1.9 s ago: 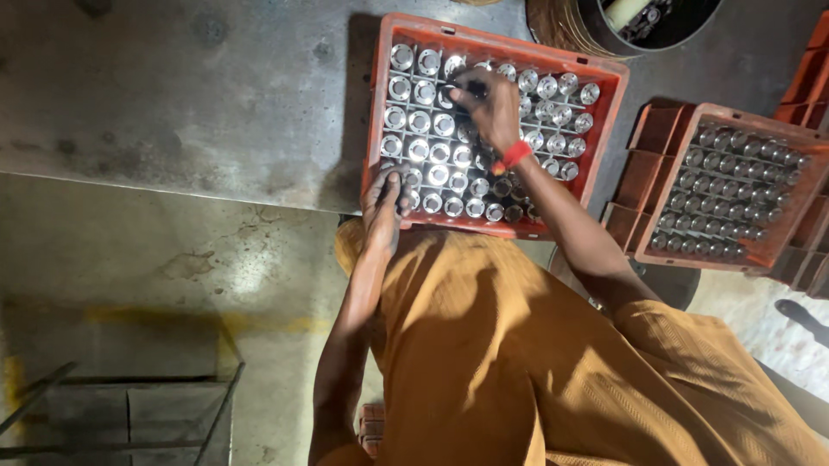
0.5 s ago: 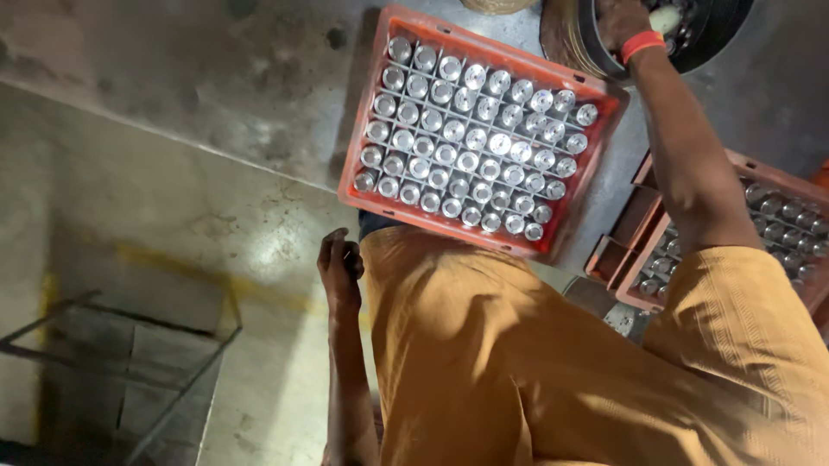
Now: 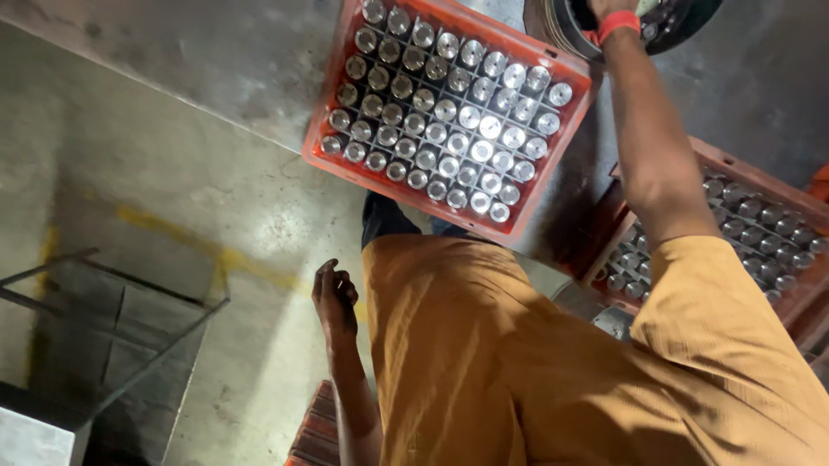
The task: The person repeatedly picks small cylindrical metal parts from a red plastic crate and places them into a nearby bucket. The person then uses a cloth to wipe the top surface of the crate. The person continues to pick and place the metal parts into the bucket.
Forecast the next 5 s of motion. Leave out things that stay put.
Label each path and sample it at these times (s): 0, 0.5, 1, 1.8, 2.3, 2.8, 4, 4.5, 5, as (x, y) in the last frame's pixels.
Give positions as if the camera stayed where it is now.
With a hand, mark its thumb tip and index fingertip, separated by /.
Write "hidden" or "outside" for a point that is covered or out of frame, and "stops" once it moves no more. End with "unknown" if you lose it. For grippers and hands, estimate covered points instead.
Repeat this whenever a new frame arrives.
handful of small dark metal parts: hidden (602, 38) (400, 153) (366, 151) (386, 157) (369, 153) (376, 140) (388, 168) (377, 160)
left hand: (328, 266)/(336, 259) (354, 227)/(361, 225) (404, 131)/(427, 129) (374, 119)/(382, 129) (390, 137)/(395, 138) (379, 128)/(386, 134) (379, 110)/(402, 125) (390, 144)/(402, 151) (384, 135)/(392, 147)

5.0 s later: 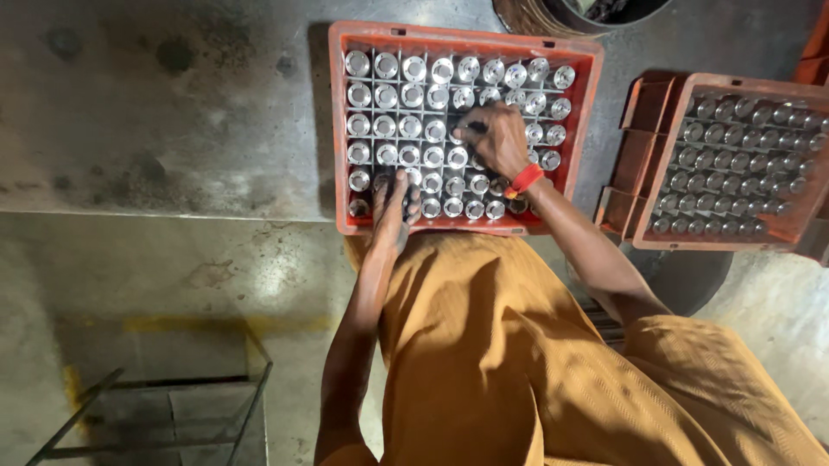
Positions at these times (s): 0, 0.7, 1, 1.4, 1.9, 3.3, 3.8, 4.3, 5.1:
handful of small dark metal parts: (403, 198) (399, 198) (407, 193) (411, 198) (406, 199) (429, 195) (441, 193) (416, 199) (440, 208)
left hand: (401, 172)/(411, 179) (392, 174)/(405, 173) (411, 174)/(413, 158) (406, 172)/(419, 170) (406, 179)/(410, 164) (421, 175)/(438, 173) (441, 180)/(438, 157) (414, 181)/(415, 180) (436, 189)/(448, 187)
right hand: (455, 133)/(461, 126) (465, 98)/(470, 92) (459, 102)/(462, 86) (463, 120)/(465, 107) (472, 72)/(469, 66) (491, 108)/(497, 100) (466, 167)/(456, 155) (490, 72)/(495, 63) (497, 166)/(499, 156)

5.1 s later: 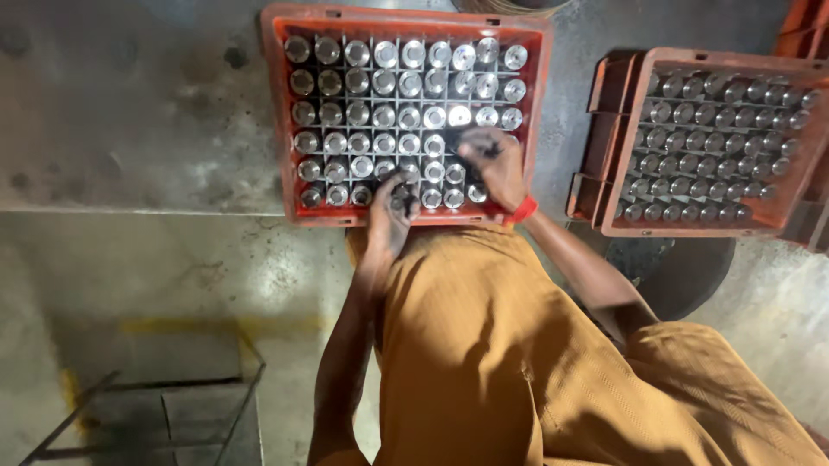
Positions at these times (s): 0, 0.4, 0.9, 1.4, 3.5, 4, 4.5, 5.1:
handful of small dark metal parts: (403, 199) (409, 189) (416, 186) hidden hidden hidden hidden hidden
handful of small dark metal parts: hidden hidden hidden hidden hidden hidden (489, 95) (418, 194)
left hand: (397, 179)/(410, 177) (413, 174)/(418, 156) (403, 165)/(425, 152) (354, 170)/(397, 149) (341, 341)/(354, 297) (294, 303)/(319, 263) (349, 182)/(369, 169) (418, 174)/(442, 172)
right hand: (456, 154)/(458, 143) (465, 112)/(466, 102) (461, 152)/(462, 145) (464, 78)/(469, 70) unknown

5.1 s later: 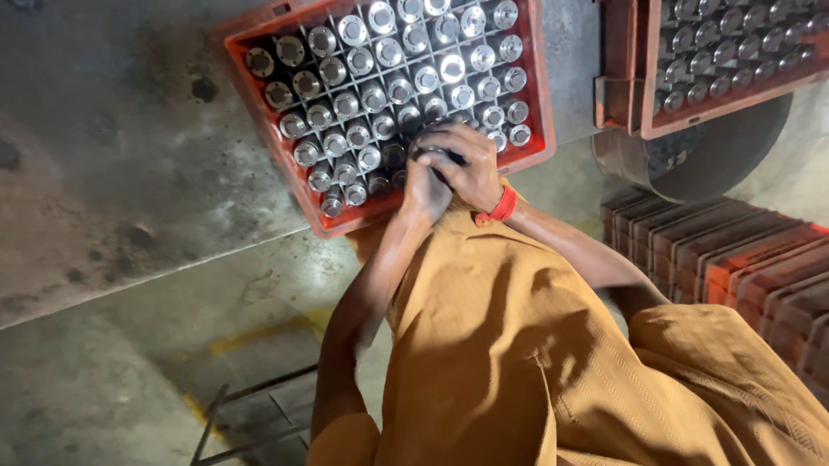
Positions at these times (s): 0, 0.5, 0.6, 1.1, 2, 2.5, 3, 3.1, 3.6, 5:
handful of small dark metal parts: (437, 158) (434, 144) (420, 144) (421, 147) (427, 140) (441, 131) (422, 132) (420, 133) (445, 127) (432, 151)
left hand: (429, 135)/(453, 124) (418, 115)/(434, 123) (402, 123)/(421, 129) (400, 130)/(421, 132) (415, 108)/(426, 118) (441, 108)/(442, 98) (405, 114)/(422, 113) (403, 116)/(416, 116) (453, 115)/(441, 94) (425, 140)/(427, 127)
right hand: (423, 156)/(424, 144) (489, 60)/(492, 48) (485, 59)/(487, 49) (482, 49)/(487, 36) (476, 21)/(478, 9) (467, 108)/(456, 90) (467, 8)/outside outside (475, 104)/(461, 95) (528, 24)/(537, 3)

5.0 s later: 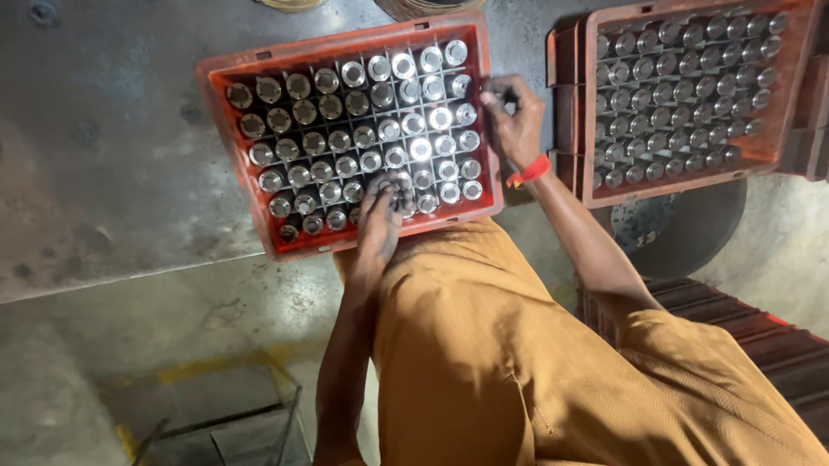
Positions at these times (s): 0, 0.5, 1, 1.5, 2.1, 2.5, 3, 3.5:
handful of small dark metal parts: (394, 198) (375, 209) (371, 203) (375, 218) (378, 220) (420, 182) hidden hidden
left hand: (389, 188)/(392, 176) (370, 188)/(379, 184) (384, 190)/(393, 176) (376, 196)/(389, 194) (368, 203)/(383, 197) (420, 197)/(413, 175) (233, 270)/(216, 262) (259, 213)/(232, 216)
right hand: (483, 100)/(491, 84) (459, 77)/(476, 61) (437, 142)/(440, 123) (480, 128)/(479, 110) (483, 138)/(482, 137) (443, 143)/(423, 155) outside unknown

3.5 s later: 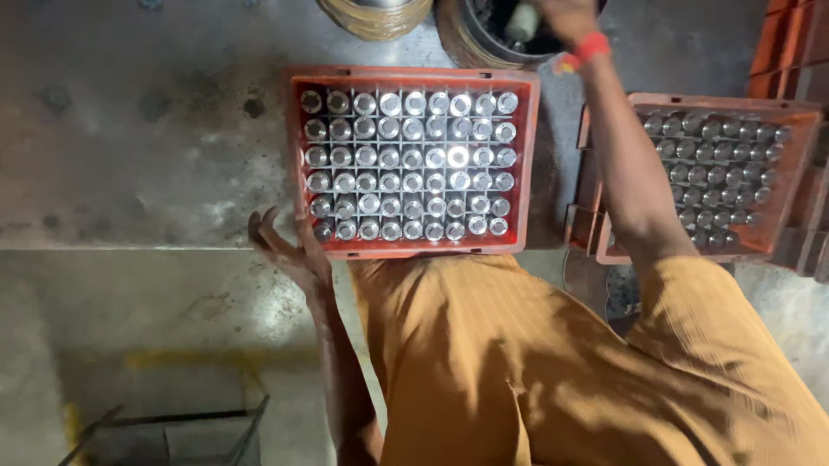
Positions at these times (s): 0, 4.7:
left hand: (300, 213)/(272, 211) (305, 167)/(264, 150)

